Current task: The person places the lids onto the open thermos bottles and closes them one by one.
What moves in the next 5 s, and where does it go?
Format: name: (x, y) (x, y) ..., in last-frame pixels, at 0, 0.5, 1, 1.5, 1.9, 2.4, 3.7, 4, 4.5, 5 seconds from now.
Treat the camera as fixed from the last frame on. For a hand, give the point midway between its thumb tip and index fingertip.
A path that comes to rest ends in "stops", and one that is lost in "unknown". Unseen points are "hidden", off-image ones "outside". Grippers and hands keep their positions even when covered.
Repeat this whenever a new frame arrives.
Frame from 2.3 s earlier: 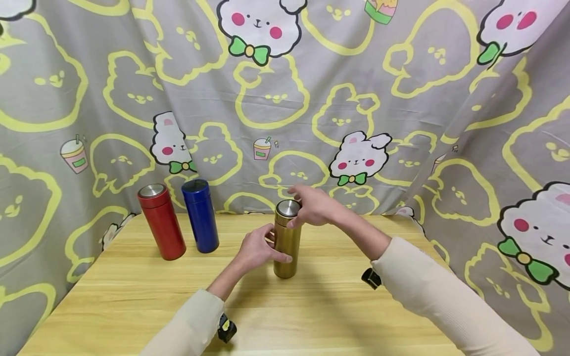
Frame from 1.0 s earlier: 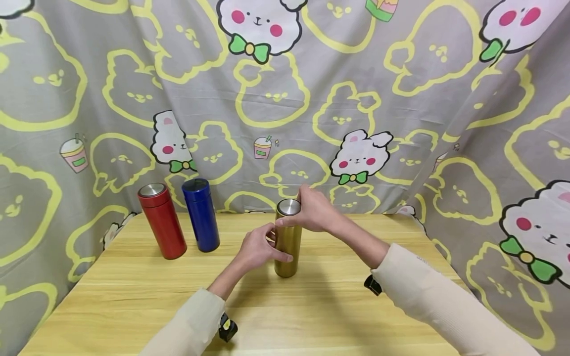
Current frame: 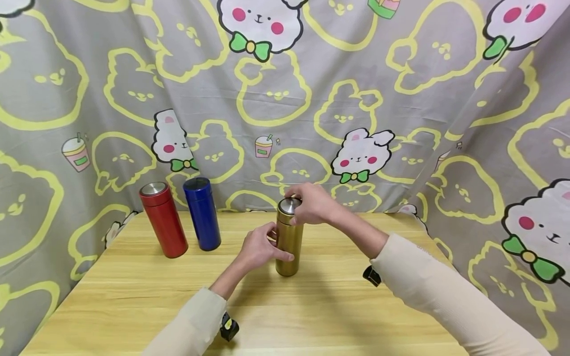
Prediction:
gold thermos bottle: (288, 248) (289, 247) (288, 248) (288, 248) (289, 248) (289, 248) (286, 248) (271, 240) (225, 232) (196, 241)
gold lid with silver top: (289, 210) (290, 210) (290, 210) (290, 210) (290, 210) (290, 210) (288, 211) (272, 201) (219, 193) (188, 203)
left hand: (288, 249) (288, 249) (288, 250) (288, 249) (289, 250) (289, 250) (289, 244) (274, 233) (225, 226) (194, 233)
right hand: (288, 211) (288, 212) (287, 210) (289, 212) (289, 213) (288, 213) (290, 205) (298, 204) (323, 215) (333, 228)

